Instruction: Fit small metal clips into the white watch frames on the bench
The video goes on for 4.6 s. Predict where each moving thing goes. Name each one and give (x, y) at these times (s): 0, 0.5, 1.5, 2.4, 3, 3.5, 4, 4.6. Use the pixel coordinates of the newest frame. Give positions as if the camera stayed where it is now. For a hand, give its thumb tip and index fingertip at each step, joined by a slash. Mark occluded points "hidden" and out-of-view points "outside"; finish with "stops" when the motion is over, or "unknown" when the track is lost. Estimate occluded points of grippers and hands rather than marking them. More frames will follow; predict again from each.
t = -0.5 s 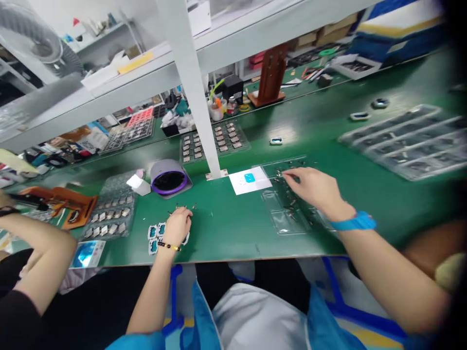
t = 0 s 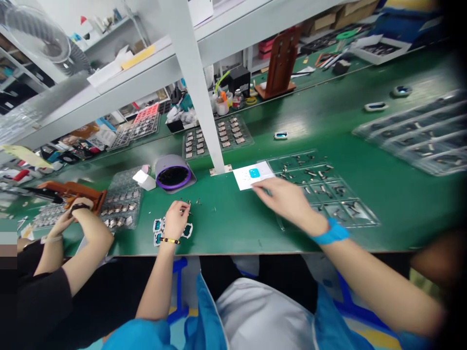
small metal clip: (189, 204) (204, 222) (242, 221) (231, 215) (233, 216) (232, 216) (215, 217) (215, 218)
left hand: (187, 207)/(190, 207) (203, 224)/(204, 223) (250, 222)/(244, 223) (231, 214)/(232, 217) (234, 217)/(230, 216) (231, 216)/(229, 218) (214, 220)/(215, 219) (213, 219)/(214, 219)
right hand: (258, 190)/(253, 187) (291, 165)/(289, 162) (244, 217)/(235, 212) (236, 214)/(233, 213) (236, 214)/(237, 215) (239, 213)/(238, 214) (248, 175)/(250, 179) (251, 176)/(251, 178)

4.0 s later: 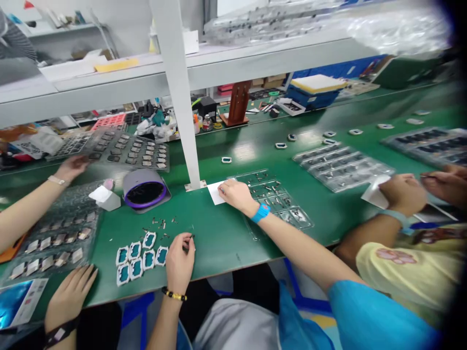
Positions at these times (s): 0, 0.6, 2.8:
left hand: (191, 239)/(191, 237) (190, 238)/(190, 237) (201, 209)/(196, 208)
right hand: (221, 190)/(221, 194) (222, 190)/(222, 193) (224, 200)/(221, 200)

